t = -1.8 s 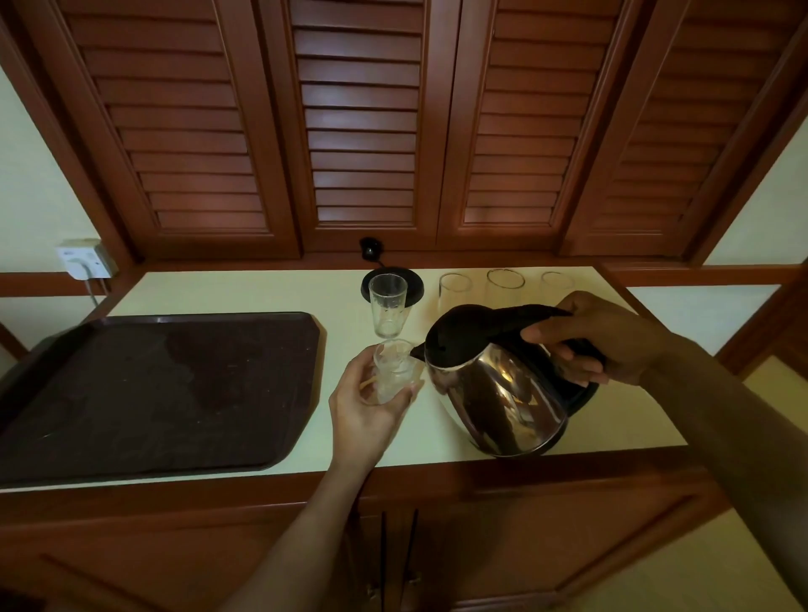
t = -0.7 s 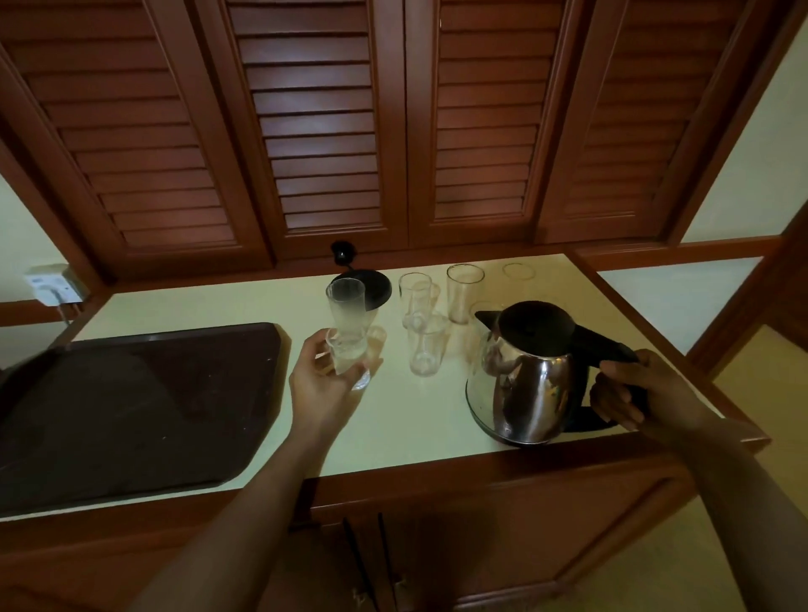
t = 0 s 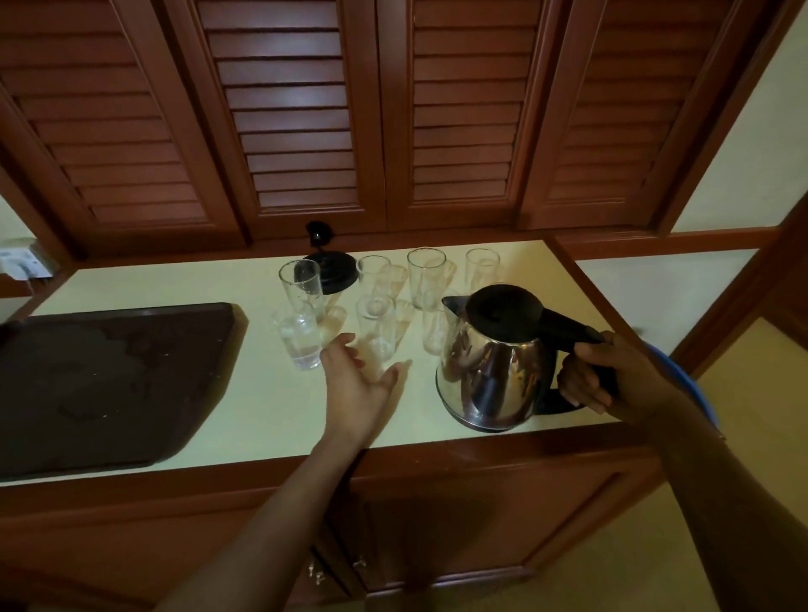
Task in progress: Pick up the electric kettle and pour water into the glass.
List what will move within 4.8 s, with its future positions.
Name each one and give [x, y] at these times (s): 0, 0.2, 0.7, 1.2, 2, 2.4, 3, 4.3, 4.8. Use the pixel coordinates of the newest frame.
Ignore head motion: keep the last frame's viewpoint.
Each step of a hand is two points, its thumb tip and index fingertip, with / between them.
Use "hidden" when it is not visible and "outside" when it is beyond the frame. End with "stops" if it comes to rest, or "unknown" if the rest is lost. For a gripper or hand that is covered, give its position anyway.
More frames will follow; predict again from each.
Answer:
clear drinking glass: [377, 327] [377, 327] [379, 338] [393, 354] stops
left hand: [402, 365]/[354, 333] [406, 343]/[355, 318] [402, 349]/[369, 316] [415, 367]/[379, 333] stops
right hand: [567, 346]/[588, 384] [569, 339]/[589, 381] [565, 342]/[588, 381] [573, 331]/[600, 368] [541, 280]/[581, 306] [518, 278]/[563, 302] [520, 280]/[566, 304] [513, 284]/[560, 309] [510, 284]/[559, 308]

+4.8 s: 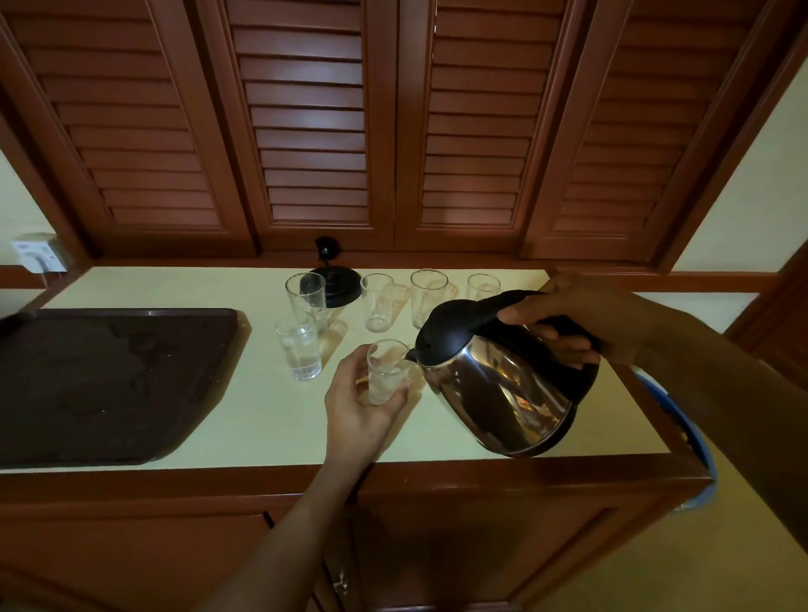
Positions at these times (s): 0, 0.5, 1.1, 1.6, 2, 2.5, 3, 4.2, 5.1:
steel electric kettle with black handle: [497, 379] [496, 377] [487, 383] [512, 391] [572, 385] [590, 379] [603, 374] [604, 380] [612, 365]
clear drinking glass: [388, 371] [387, 371] [385, 370] [381, 363] [373, 346] stops
clear drinking glass: [437, 344] [437, 344] [437, 344] [437, 344] [437, 344] [437, 344] [437, 344] [468, 368] [472, 370]
left hand: [409, 385]/[377, 348] [408, 385]/[377, 349] [407, 386]/[374, 349] [402, 375]/[374, 339] [391, 351]/[361, 321] [394, 382]/[359, 366] [458, 364]/[414, 343] [489, 380]/[460, 344] [490, 384]/[467, 347]
right hand: [505, 311]/[550, 338] [503, 311]/[549, 336] [522, 335]/[560, 362] [584, 376]/[605, 413] [645, 376]/[674, 412] [666, 367]/[682, 403] [715, 369]/[685, 379] [687, 333]/[708, 372] [616, 292]/[662, 320]

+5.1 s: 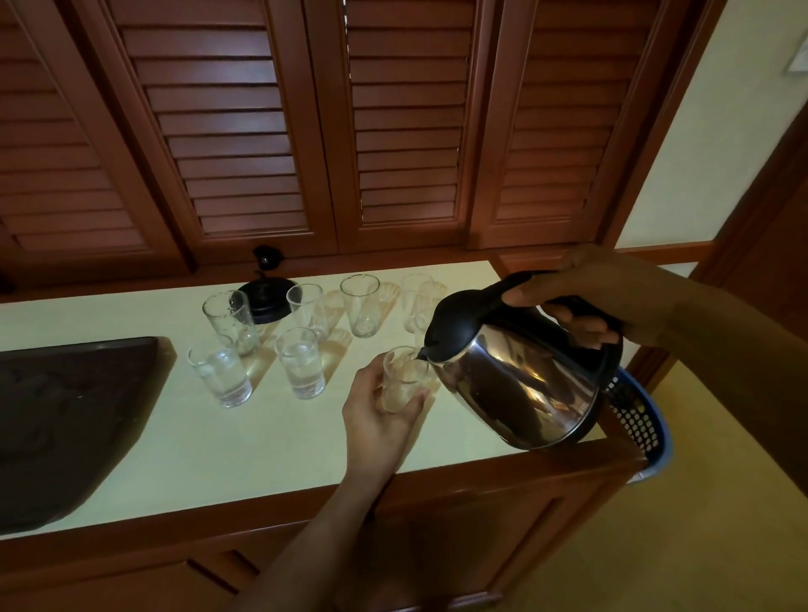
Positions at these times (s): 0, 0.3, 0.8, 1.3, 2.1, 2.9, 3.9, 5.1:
steel electric kettle with black handle: [515, 370] [512, 369] [515, 374] [517, 375] [516, 374] [542, 356] [548, 342] [564, 323]
clear drinking glass: [403, 379] [401, 378] [402, 378] [401, 378] [401, 379] [380, 352] stops
clear drinking glass: [425, 331] [425, 331] [425, 331] [425, 331] [425, 331] [425, 331] [437, 336] [453, 346]
left hand: [421, 391]/[394, 355] [420, 391]/[393, 354] [421, 393]/[394, 357] [420, 393]/[392, 357] [421, 392]/[393, 356] [399, 359]/[367, 328] [458, 341]/[432, 319] [471, 356]/[440, 324]
right hand: [512, 293]/[560, 318] [508, 293]/[561, 317] [509, 298]/[563, 321] [509, 301]/[562, 324] [514, 303]/[564, 326] [609, 341]/[623, 380] [613, 312]/[624, 359] [560, 248]/[613, 275]

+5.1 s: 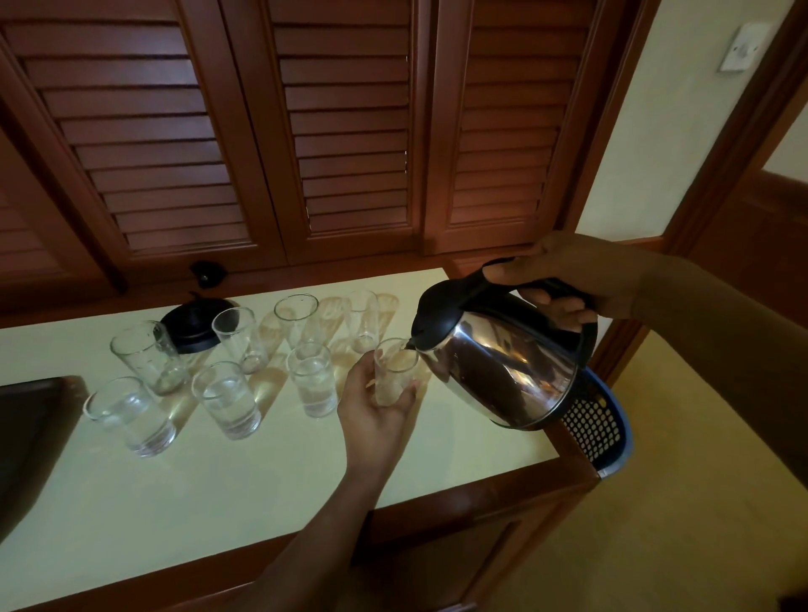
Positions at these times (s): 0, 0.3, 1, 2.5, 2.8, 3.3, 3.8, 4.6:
steel electric kettle with black handle: [497, 353] [502, 353] [500, 353] [496, 361] [486, 360] [474, 339] [446, 311] [437, 297]
left hand: [414, 381]/[381, 348] [414, 382]/[384, 348] [415, 378]/[389, 345] [415, 381]/[382, 347] [415, 378]/[378, 346] [420, 374]/[373, 342] [367, 309]/[332, 279] [376, 325]/[360, 302]
right hand: [490, 270]/[545, 300] [491, 272]/[546, 301] [485, 277]/[538, 303] [506, 291]/[545, 322] [533, 315]/[558, 356] [529, 315]/[540, 361] [504, 291]/[501, 314] [491, 260]/[495, 294]

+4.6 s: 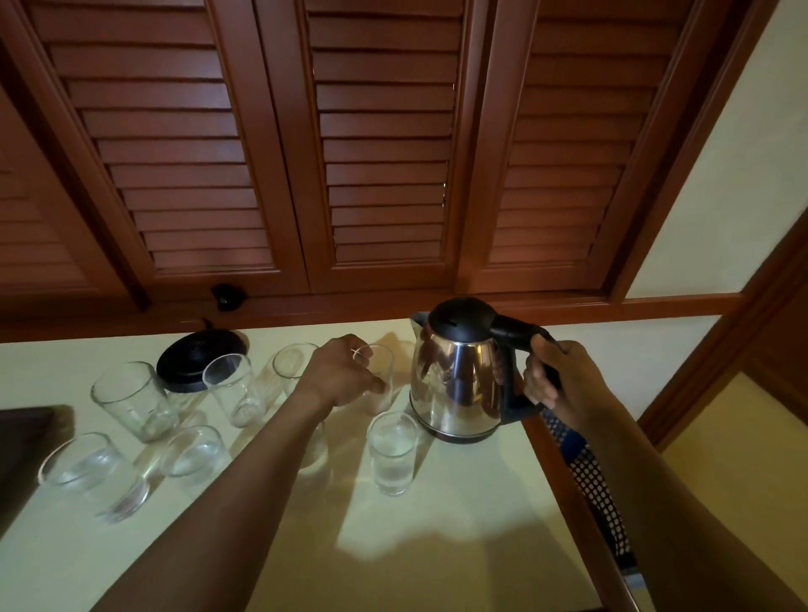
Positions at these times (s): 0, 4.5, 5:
steel electric kettle with black handle: [460, 371] hidden [490, 335]
clear drinking glass: [374, 375] [383, 350] [386, 356]
left hand: [386, 391]/[371, 358] [404, 357]/[379, 325] [409, 365]/[382, 334]

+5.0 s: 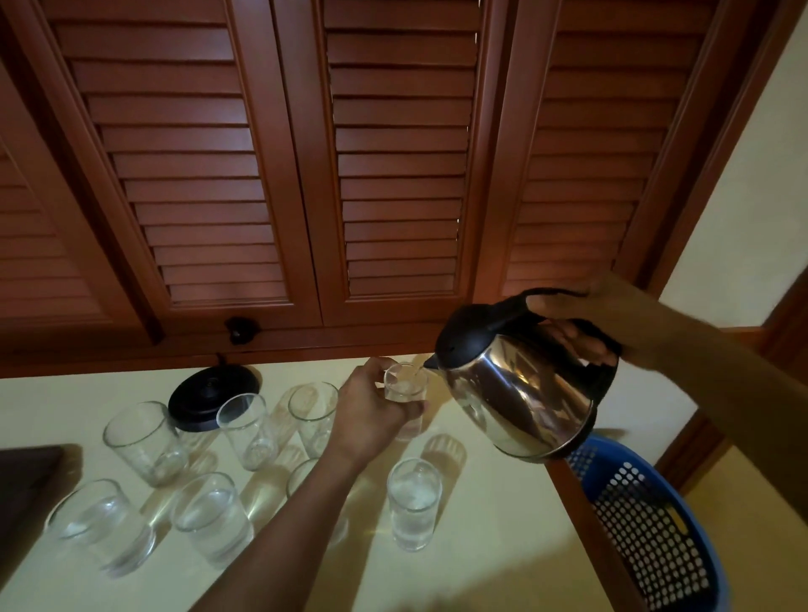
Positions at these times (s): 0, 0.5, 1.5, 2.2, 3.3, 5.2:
steel electric kettle with black handle: [519, 381] [515, 415] [504, 410] [492, 334] [429, 331] hidden
clear drinking glass: [405, 397] [413, 415] [412, 422] stops
clear drinking glass with dark rim: [316, 416] [316, 416] [320, 412] [348, 367] stops
left hand: [429, 407]/[401, 373] [428, 435]/[406, 394] [341, 430]/[304, 403] [377, 375]/[339, 345] [375, 379]/[344, 350] [380, 380]/[338, 345]
right hand: [535, 304]/[566, 335] [583, 380]/[588, 426] [570, 381]/[574, 413] [524, 234]/[565, 269] [385, 240]/[449, 258] unknown

